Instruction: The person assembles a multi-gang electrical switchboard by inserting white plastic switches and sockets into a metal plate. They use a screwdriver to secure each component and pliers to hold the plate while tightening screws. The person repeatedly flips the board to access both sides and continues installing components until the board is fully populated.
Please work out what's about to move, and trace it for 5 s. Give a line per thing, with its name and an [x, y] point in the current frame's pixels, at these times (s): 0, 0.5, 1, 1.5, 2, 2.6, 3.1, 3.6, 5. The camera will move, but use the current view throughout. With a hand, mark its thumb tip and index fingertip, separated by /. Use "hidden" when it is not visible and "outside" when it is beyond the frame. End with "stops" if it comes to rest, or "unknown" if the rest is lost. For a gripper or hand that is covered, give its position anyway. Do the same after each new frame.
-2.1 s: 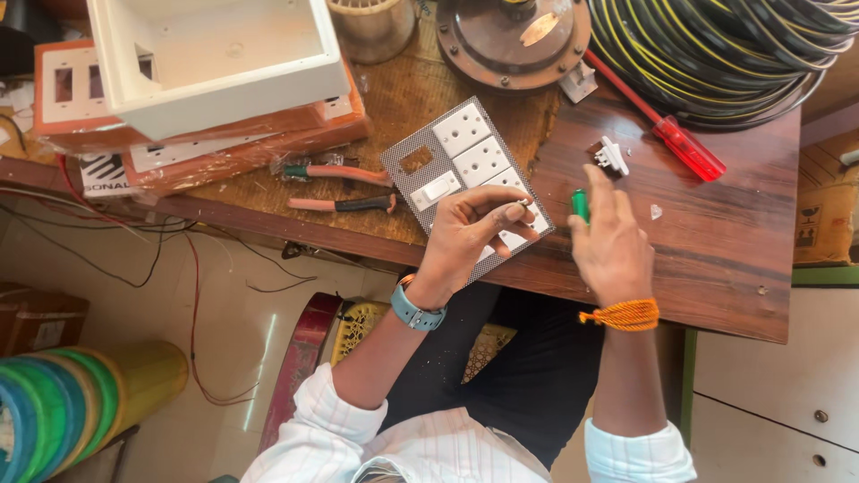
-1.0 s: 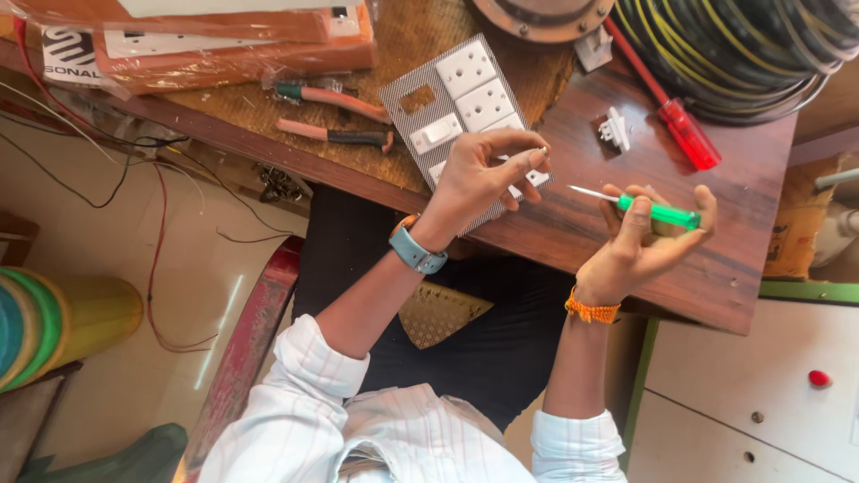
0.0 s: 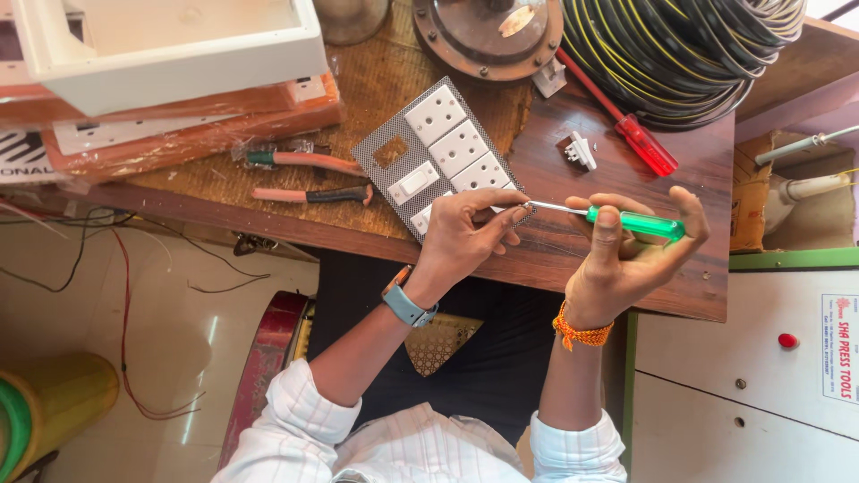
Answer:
green-handled screwdriver: [609, 217] [634, 207] [624, 199] [612, 190] [617, 146] [564, 84] [567, 88] [555, 91] [535, 127]
small metal screw: [528, 204] [541, 193] [540, 195] [529, 182] [526, 164] [488, 121] [475, 111] [464, 113] [499, 139]
left hand: [524, 211]/[528, 197] [536, 197]/[540, 185] [536, 200]/[538, 188] [523, 188]/[529, 179] [515, 173]/[519, 160] [480, 129]/[480, 117] [463, 119]/[470, 103] [454, 121]/[458, 104] [504, 146]/[490, 139]
right hand: [609, 204]/[674, 194] [640, 199]/[698, 183] [633, 192]/[680, 176] [611, 202]/[666, 163] [615, 150]/[672, 107] [565, 79]/[610, 35] [592, 88]/[621, 31] [584, 105]/[614, 33] [498, 134]/[503, 133]

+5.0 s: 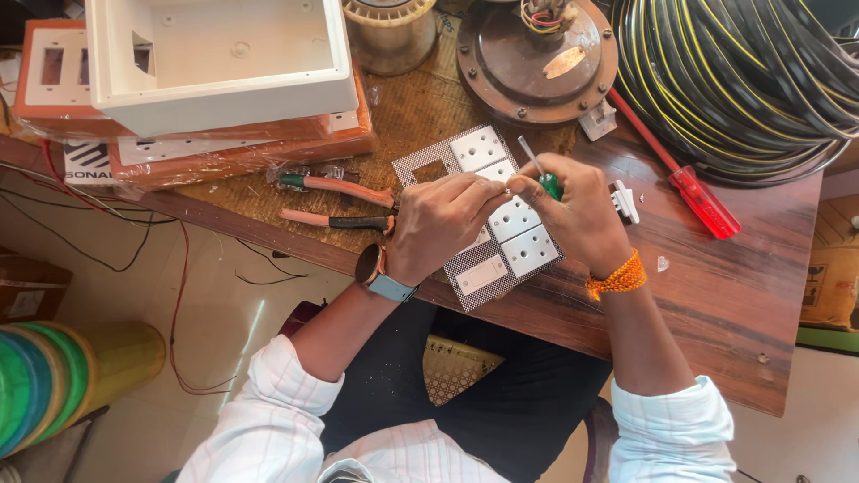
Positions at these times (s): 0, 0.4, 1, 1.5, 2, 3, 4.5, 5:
green-handled screwdriver: [548, 181] [545, 180] [580, 187] [565, 192] [543, 210] [562, 197] [577, 215] [565, 225]
small metal screw: [509, 190] [506, 183] [539, 162] [520, 166] [497, 197] [516, 182] [530, 204] [519, 203]
left hand: [511, 199]/[498, 191] [504, 188]/[499, 178] [492, 179]/[538, 144] [453, 181]/[483, 115] [434, 188]/[461, 115] [478, 227]/[459, 133] [523, 216]/[519, 194] [522, 182]/[517, 207]
right hand: [509, 186]/[517, 184] [516, 183]/[507, 182] [542, 166]/[546, 168] [525, 170]/[535, 170] [493, 200]/[513, 193] [512, 188]/[528, 183] [529, 212]/[540, 193] [515, 208]/[534, 192]

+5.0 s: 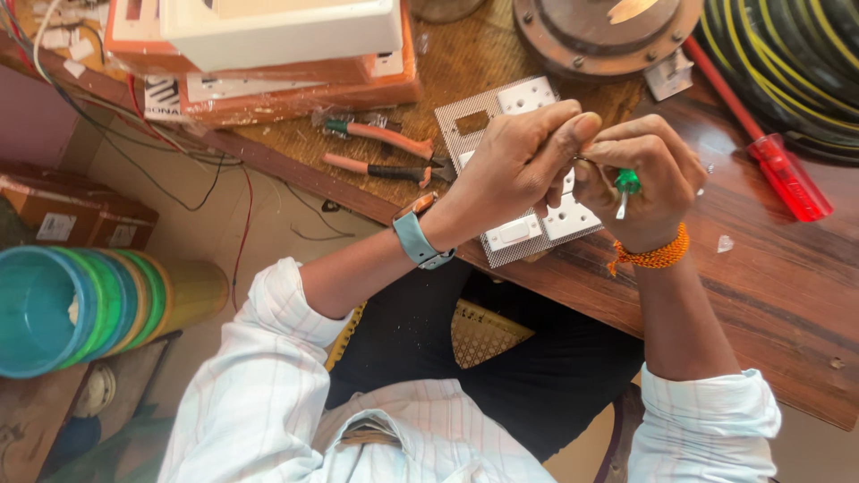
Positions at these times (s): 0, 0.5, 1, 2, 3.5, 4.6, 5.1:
switchboard plate with white switches and sockets: [521, 174] [531, 176] [527, 182] [538, 190] [534, 201] [548, 195] [546, 185]
green-handled screwdriver: [627, 184] [632, 150] [565, 201] [572, 185] [542, 134] [537, 128] [606, 96]
small metal screw: [578, 157] [574, 129] hidden hidden hidden hidden hidden
left hand: [585, 129]/[576, 160] [518, 109]/[504, 117] [529, 96]/[507, 123] [518, 126]/[505, 139] [503, 89]/[513, 128] [484, 94]/[486, 65] [523, 213]/[532, 132]
right hand: [573, 160]/[596, 147] [582, 126]/[595, 124] [528, 176]/[535, 173] [530, 187]/[548, 180] [491, 125]/[496, 114] [501, 132]/[498, 117] [567, 73]/[568, 72]

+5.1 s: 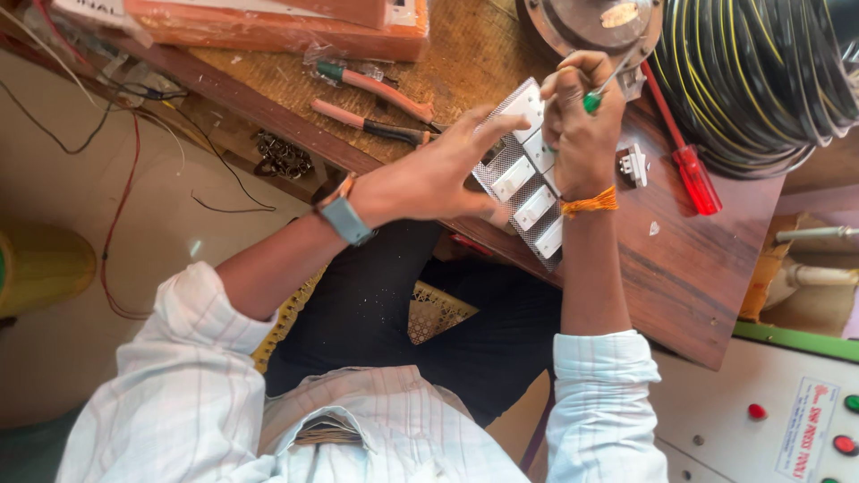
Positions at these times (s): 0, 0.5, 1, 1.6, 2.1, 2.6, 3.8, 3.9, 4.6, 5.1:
switchboard plate with white switches and sockets: [526, 174] [544, 182] [642, 79] [562, 157] [547, 160] stops
green-handled screwdriver: [593, 99] [629, 109] [816, 246] [592, 192] [572, 186] [568, 188] [574, 215] stops
left hand: [498, 199]/[523, 120] [505, 171]/[540, 163] [543, 123]/[552, 111] [522, 177]/[527, 160] [512, 173]/[522, 165] stops
right hand: [564, 69]/[562, 70] [625, 72]/[618, 70] outside [555, 178]/[562, 174] [539, 175]/[543, 173] [537, 174]/[547, 171] [567, 199]/[543, 182] stops

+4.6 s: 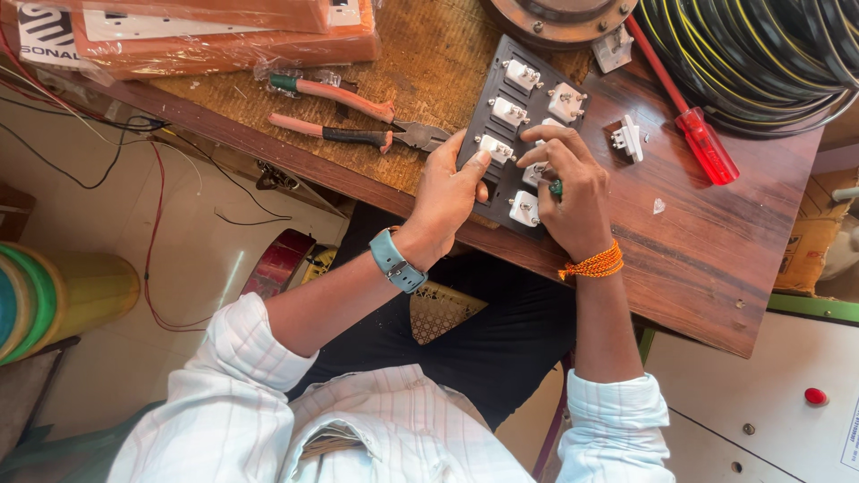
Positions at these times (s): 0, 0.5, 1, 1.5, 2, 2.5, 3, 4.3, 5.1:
switchboard plate with white switches and sockets: [528, 134] [523, 134] [524, 133] [522, 134] [505, 142] [659, 128] [577, 198] [661, 255] [599, 232]
green-handled screwdriver: [556, 188] [554, 187] [554, 185] [551, 185] [578, 231] [664, 222] [678, 247] [767, 192] [694, 154]
pliers with orange and black handles: [361, 121] [361, 121] [361, 121] [361, 121] [361, 121] [361, 121] [361, 121] [363, 157] [362, 137]
left hand: [488, 152]/[498, 138] [486, 151]/[495, 137] [486, 152]/[493, 135] [485, 153]/[492, 136] [474, 156]/[481, 142] [483, 186]/[486, 112] [529, 250]/[540, 185] [332, 195]/[347, 120] [414, 213]/[410, 143]
right hand: [548, 171]/[522, 156] [547, 172]/[523, 160] [550, 172]/[520, 154] [546, 169]/[515, 157] [526, 223]/[545, 168] [698, 189]/[669, 168] [687, 195]/[696, 166] [745, 182]/[721, 149] [660, 134]/[639, 123]

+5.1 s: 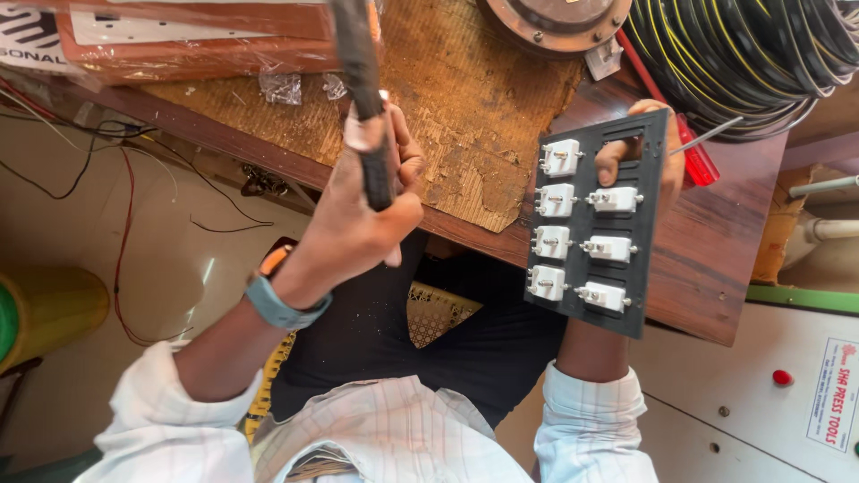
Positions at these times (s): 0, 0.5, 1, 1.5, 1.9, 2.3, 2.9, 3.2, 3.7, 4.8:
switchboard plate with white switches and sockets: [593, 221] [567, 231] [554, 228] [551, 224] [541, 224] [533, 224] [512, 195] [506, 193] stops
green-handled screwdriver: [685, 146] [645, 158] [632, 162] [632, 162] [624, 161] [619, 168] [625, 178] [662, 176] [599, 197] [598, 178]
pliers with orange and black handles: [369, 121] [476, 194] [473, 174] [468, 175] [456, 162] [448, 161] [412, 150] [406, 147] stops
left hand: [420, 200]/[419, 128] [419, 196]/[491, 112] [406, 182]/[479, 85] [409, 164]/[438, 123] [410, 132]/[434, 109] [413, 132]/[414, 122] [394, 149]/[387, 134] [392, 153]/[382, 132] [420, 167]/[384, 139] [418, 172]/[382, 134]
right hand: [654, 127]/[632, 116] [621, 125]/[598, 123] [610, 125]/[589, 123] [614, 126]/[589, 121] [606, 124]/[576, 124] [607, 130]/[575, 123] [632, 163]/[652, 129] [651, 168]/[655, 155] [595, 198]/[613, 193] [600, 185]/[602, 171]

